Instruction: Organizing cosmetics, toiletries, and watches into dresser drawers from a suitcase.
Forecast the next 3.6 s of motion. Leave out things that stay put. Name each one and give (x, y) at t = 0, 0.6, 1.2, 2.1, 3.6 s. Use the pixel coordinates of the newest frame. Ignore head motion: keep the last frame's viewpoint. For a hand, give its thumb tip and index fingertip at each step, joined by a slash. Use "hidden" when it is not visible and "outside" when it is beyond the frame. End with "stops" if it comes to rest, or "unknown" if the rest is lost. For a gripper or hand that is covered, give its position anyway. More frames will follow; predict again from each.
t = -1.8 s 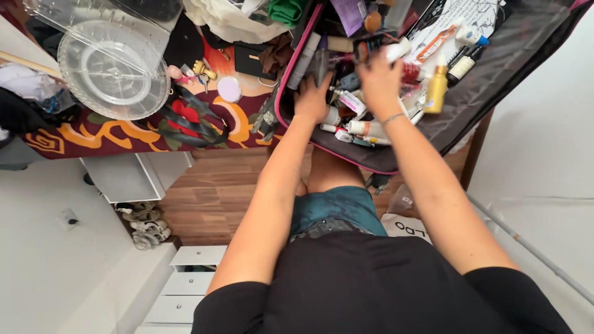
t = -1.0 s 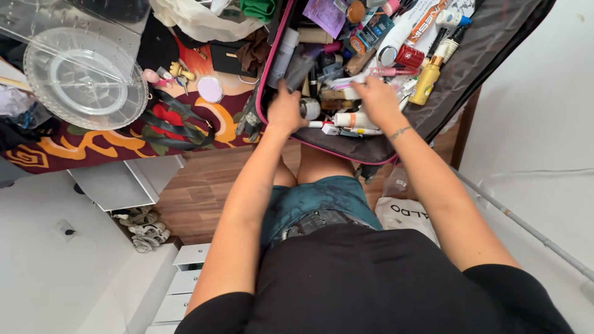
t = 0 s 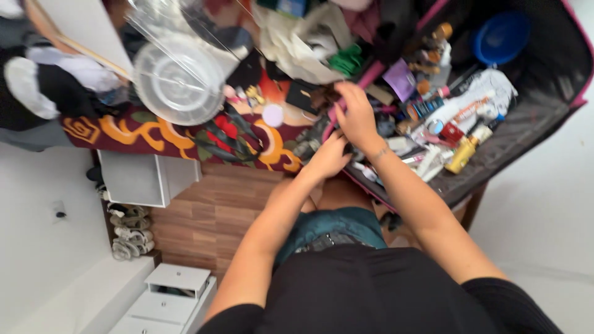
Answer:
cream plastic bag: (297, 45) (254, 89) (246, 88) (297, 82) (285, 45)
crumpled white wrapper: hidden hidden (266, 131) (398, 207) (363, 136)
left hand: (348, 153)/(351, 134) (251, 99)/(246, 88) (166, 104)/(176, 102) (175, 101)/(195, 96) (183, 89)/(169, 63)
right hand: (337, 105)/(338, 85) (245, 138)/(242, 131) (272, 126)/(264, 123) (421, 218)/(452, 239) (342, 106)/(337, 80)

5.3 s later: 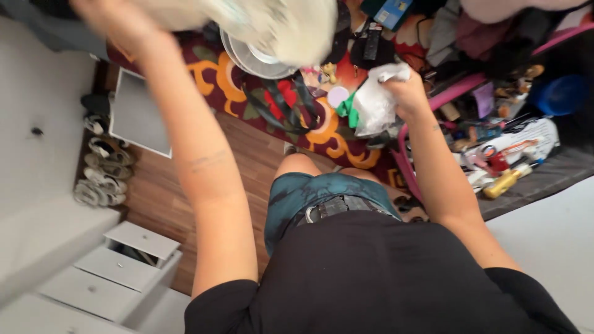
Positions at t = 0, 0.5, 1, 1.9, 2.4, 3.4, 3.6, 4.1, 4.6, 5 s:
crumpled white wrapper: (377, 97) (331, 117) (336, 81) (359, 118) outside outside outside outside outside outside
right hand: (377, 83)/(384, 70) (318, 106)/(314, 102) (329, 77)/(333, 66) (361, 113)/(398, 92) outside outside outside outside outside outside

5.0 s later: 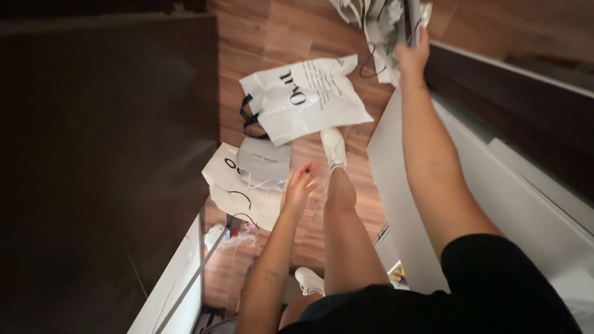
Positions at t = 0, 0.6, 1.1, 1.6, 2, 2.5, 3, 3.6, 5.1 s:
left hand: (307, 173)/(309, 163) (229, 305)/(222, 295) outside outside outside outside outside outside outside
right hand: (399, 46)/(420, 23) (228, 300)/(222, 288) outside outside outside outside outside outside outside

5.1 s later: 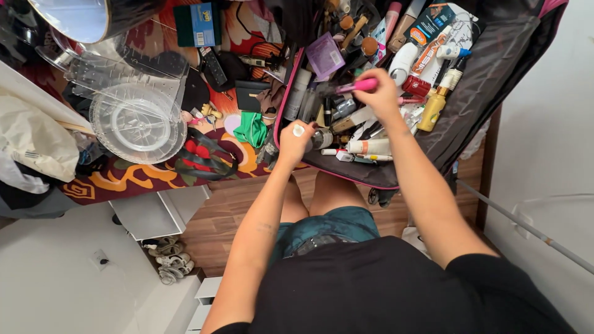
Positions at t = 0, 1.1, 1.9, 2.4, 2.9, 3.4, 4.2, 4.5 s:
small translucent white bottle: (301, 135) (311, 159) (299, 164) (328, 210) (308, 265) (340, 229) (357, 210) (349, 296)
hot pink lip gloss tube: (360, 86) (362, 126) (364, 123) (417, 204) (354, 293) (374, 208) (394, 186) (391, 317)
pale pink lip gloss tube: (410, 100) (410, 100) (407, 151) (404, 185) (341, 249) (358, 201) (376, 176) (380, 283)
black-capped makeup tube: (327, 109) (312, 134) (289, 136) (346, 178) hidden hidden hidden hidden
left hand: (317, 126)/(311, 134) (319, 134)/(319, 128) (296, 131)/(298, 130) (351, 192)/(360, 178) (334, 275)/(343, 260) (373, 228)/(374, 210) (385, 204)/(392, 193) (375, 313)/(376, 303)
right hand: (354, 93)/(358, 80) (348, 125)/(349, 115) (359, 126)/(359, 116) (429, 180)/(433, 161) (363, 278)/(379, 260) (389, 173)/(388, 161) (414, 222)/(423, 207) outside/(412, 328)

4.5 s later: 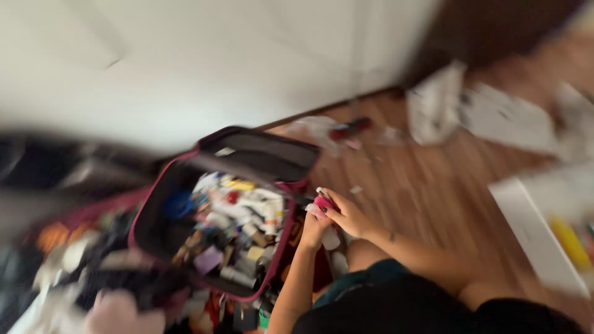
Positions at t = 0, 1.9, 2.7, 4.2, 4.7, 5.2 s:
small translucent white bottle: (329, 236) outside outside outside outside outside
hot pink lip gloss tube: (324, 203) outside outside outside outside outside
pale pink lip gloss tube: (315, 211) outside outside outside outside outside
left hand: (336, 212)/(331, 212) outside outside outside outside outside
right hand: (322, 208)/(319, 189) outside outside outside outside outside

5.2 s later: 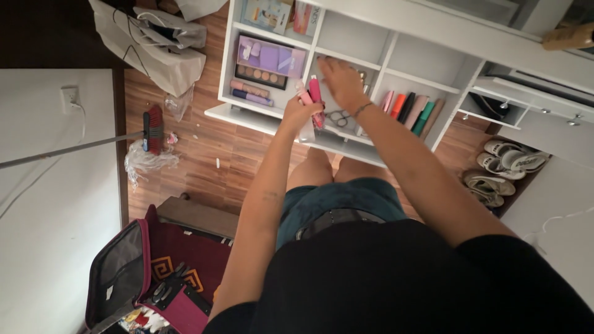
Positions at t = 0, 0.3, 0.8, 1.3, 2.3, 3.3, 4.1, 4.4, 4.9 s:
small translucent white bottle: (305, 131) (307, 125) hidden hidden hidden hidden (290, 91) (291, 97) (297, 103)
hot pink lip gloss tube: (316, 96) (331, 83) (359, 63) (354, 82) (354, 82) (354, 82) (354, 82) (354, 82) hidden
pale pink lip gloss tube: (304, 96) (318, 82) (344, 67) (350, 68) (340, 85) (340, 85) (340, 85) (340, 85) (331, 66)
small round pale jar: (323, 63) (330, 67) (373, 92) (377, 98) (354, 76) (352, 77) (345, 76) (346, 74) (341, 67)
small metal scissors: (337, 117) (337, 117) (337, 117) (337, 117) hidden (340, 88) (339, 91) (337, 92) hidden
left hand: (318, 107)/(316, 101) (325, 103)/(315, 94) (328, 91)/(315, 76) (322, 98)/(324, 85) (310, 108)/(313, 103) (323, 82)/(329, 80) (319, 81)/(324, 80) (315, 88)/(318, 87) (322, 97)/(326, 102)
right hand: (328, 77)/(320, 61) (332, 75)/(329, 62) (367, 105)/(372, 89) (369, 108)/(373, 93) (344, 82)/(341, 74) (356, 87)/(355, 76) (347, 86)/(342, 75) (347, 82)/(343, 71) (336, 74)/(338, 64)

